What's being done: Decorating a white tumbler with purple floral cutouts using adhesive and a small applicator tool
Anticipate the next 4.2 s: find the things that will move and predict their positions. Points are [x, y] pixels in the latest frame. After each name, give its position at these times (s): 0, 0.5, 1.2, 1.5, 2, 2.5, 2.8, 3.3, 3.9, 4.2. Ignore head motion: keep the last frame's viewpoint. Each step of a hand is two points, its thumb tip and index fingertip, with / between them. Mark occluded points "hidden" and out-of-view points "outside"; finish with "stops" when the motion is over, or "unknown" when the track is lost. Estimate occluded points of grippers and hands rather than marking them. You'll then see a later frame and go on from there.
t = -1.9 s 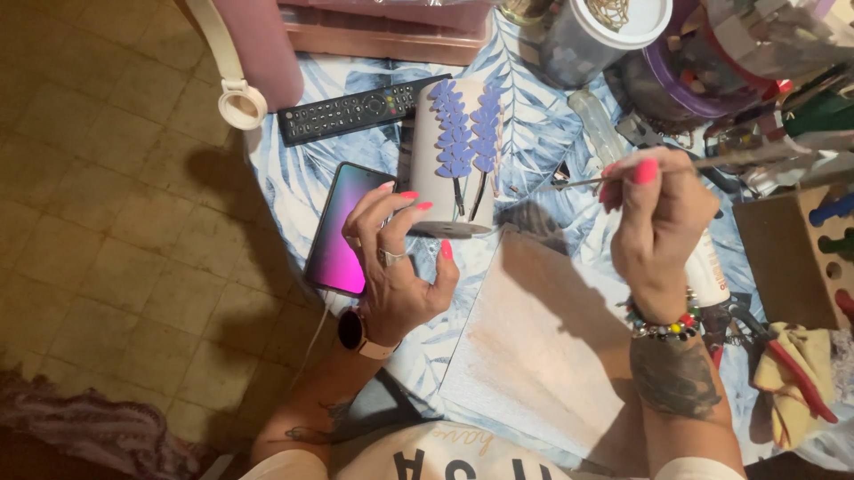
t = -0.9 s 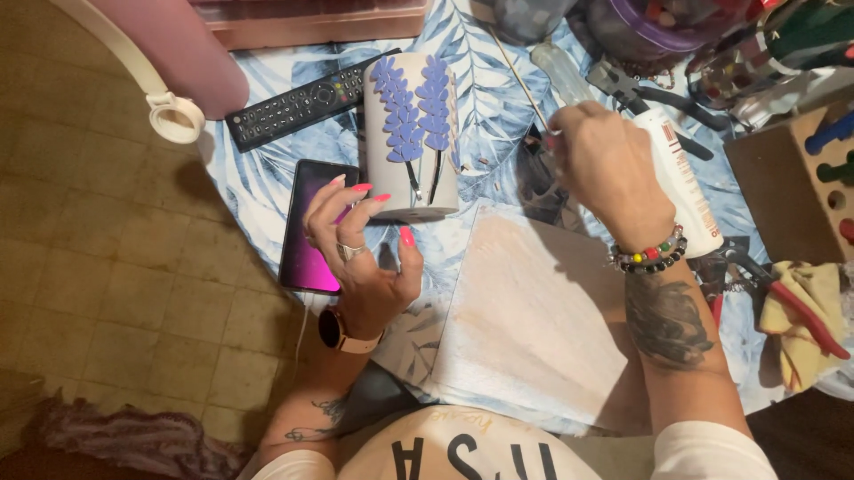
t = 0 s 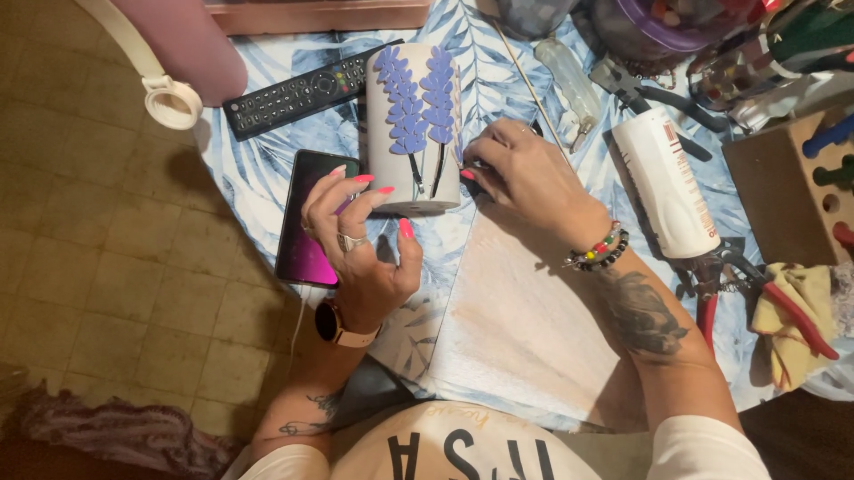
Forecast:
small black mosaic piece: hidden hidden [526, 129] [502, 155] [497, 156] [497, 157] [495, 155] [499, 278] [532, 396] [533, 389]
left hand: [402, 222]/[388, 191] [400, 222]/[387, 191] [391, 222]/[382, 192] [398, 219]/[384, 188] [396, 219]/[382, 191] [396, 220]/[385, 192] [397, 218]/[385, 193] [523, 329]/[507, 292] [532, 397]/[536, 392] [535, 398]/[539, 392]
right hand: [473, 172]/[473, 160] [485, 156]/[483, 152] [531, 132]/[529, 127] [509, 163]/[497, 147] [505, 162]/[496, 145] [506, 165]/[500, 141] [505, 164]/[494, 139] [516, 282]/[528, 250] [549, 361]/[534, 361] [540, 386]/[525, 389]

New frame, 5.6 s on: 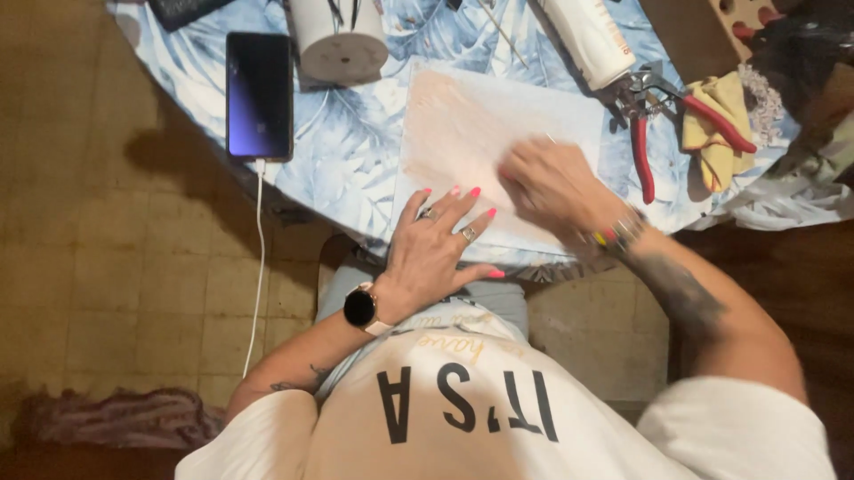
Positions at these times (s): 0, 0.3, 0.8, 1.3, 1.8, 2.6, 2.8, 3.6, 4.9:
left hand: [500, 274]/[493, 216] [499, 272]/[491, 211] [492, 270]/[492, 212] [488, 271]/[495, 211] [493, 269]/[497, 209] [485, 273]/[500, 212] [485, 277]/[498, 212] [498, 179]/[514, 142] [496, 189]/[503, 174]
right hand: [503, 179]/[512, 178] [495, 167]/[506, 170] [539, 204]/[552, 206] [437, 116]/[448, 114] [467, 136]/[481, 138] [430, 91]/[444, 92] [490, 146]/[501, 147] [511, 153]/[498, 184] [514, 152]/[505, 186]

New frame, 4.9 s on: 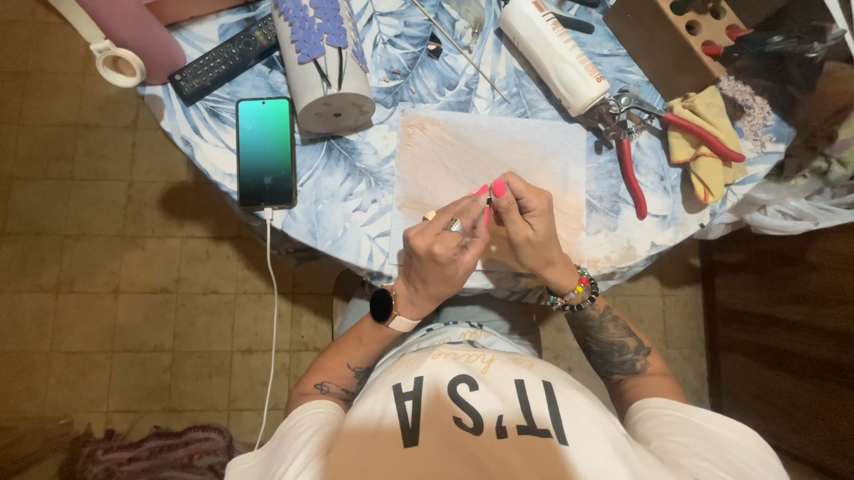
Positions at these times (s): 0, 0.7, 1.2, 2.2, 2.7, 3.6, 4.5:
left hand: [481, 219]/[486, 205] [480, 216]/[483, 209] [478, 215]/[481, 208] [474, 218]/[477, 206] [490, 271]/[479, 224] [491, 293]/[481, 220] [487, 294]/[480, 221]
right hand: [496, 183]/[492, 214] [489, 192]/[489, 220] [487, 195]/[486, 222] [487, 201]/[487, 227] [522, 206]/[532, 209] [421, 142]/[433, 138] [463, 174]/[479, 168]

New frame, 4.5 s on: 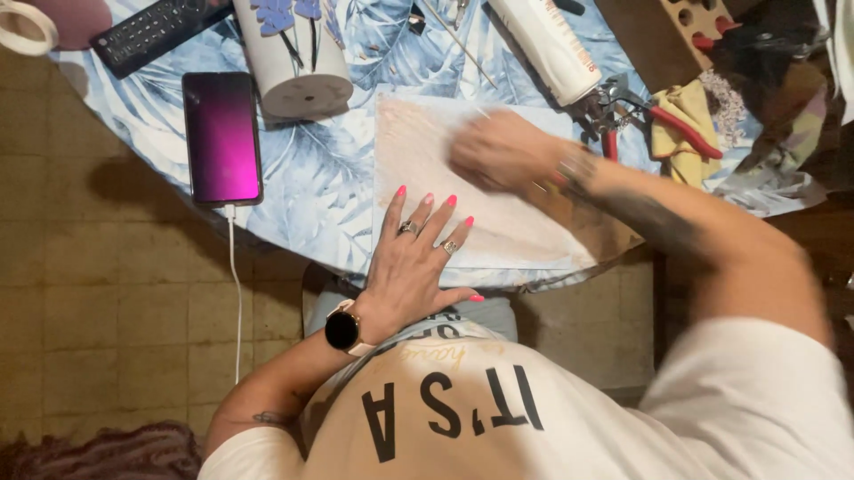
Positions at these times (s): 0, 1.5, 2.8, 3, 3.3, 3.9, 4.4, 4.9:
small black mosaic piece: hidden [498, 224] [495, 226] [493, 225] [492, 224] [483, 226] [480, 227] hidden
left hand: [479, 300]/[471, 224] [491, 233]/[502, 211] [496, 235]/[497, 212] [489, 232]/[492, 216] [489, 232]/[488, 222] [479, 233]/[481, 228] [471, 239]/[473, 234] [474, 277]/[468, 237]
right hand: [451, 170]/[467, 164] [506, 214]/[489, 230] [503, 226]/[492, 246] [499, 225]/[493, 246] [504, 220]/[492, 245] [485, 219]/[483, 244] [485, 217]/[483, 246] [414, 172]/[427, 166]

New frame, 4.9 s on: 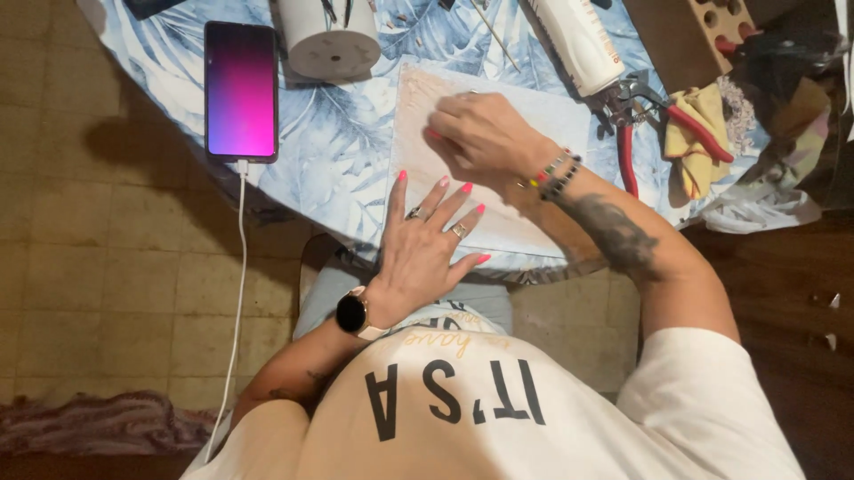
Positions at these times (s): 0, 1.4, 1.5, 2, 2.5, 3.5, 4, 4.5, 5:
left hand: [483, 252]/[480, 212] [477, 272]/[480, 209] [479, 272]/[481, 209] [507, 224]/[503, 178] [496, 205]/[505, 177] [490, 239]/[491, 205] [491, 245]/[486, 206] [511, 186]/[504, 193] [513, 190]/[520, 176]
right hand: [431, 143]/[444, 138] [424, 127]/[426, 140] [424, 138]/[440, 144] [524, 183]/[520, 195] [509, 182]/[495, 207] [465, 139]/[474, 136] [589, 167]/[593, 168] [524, 193]/[502, 214] [525, 181]/[500, 202]

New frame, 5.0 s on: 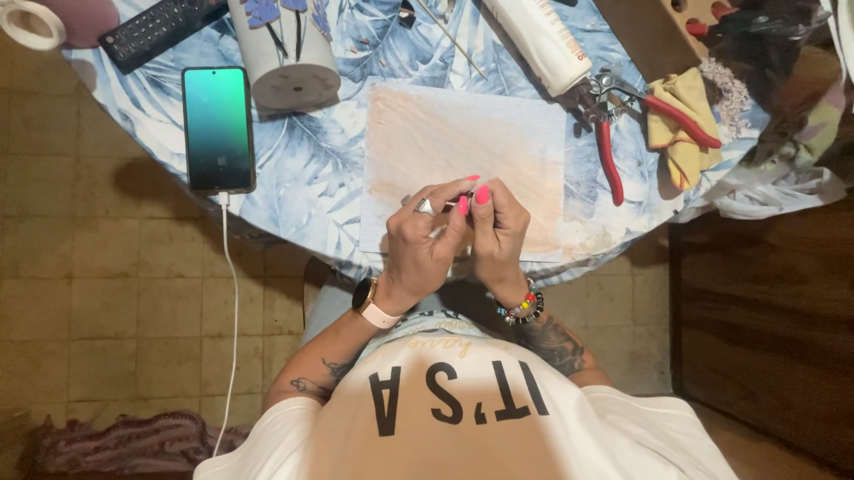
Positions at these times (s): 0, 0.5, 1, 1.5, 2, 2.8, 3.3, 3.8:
small black mosaic piece: [471, 196] [473, 201] [467, 204] [460, 207] [452, 206] hidden hidden hidden
left hand: [464, 200]/[472, 186] [465, 210]/[474, 195] [456, 212]/[460, 202] [451, 217]/[455, 207] [445, 215]/[445, 204] [459, 263]/[450, 217] [465, 275]/[449, 211] [463, 276]/[447, 211]
right hand: [480, 190]/[462, 212] [483, 189]/[471, 207] [480, 190]/[475, 218] [464, 197]/[462, 226] [457, 201]/[458, 228] [415, 147]/[420, 148] [438, 148]/[444, 143] [506, 152]/[518, 146]

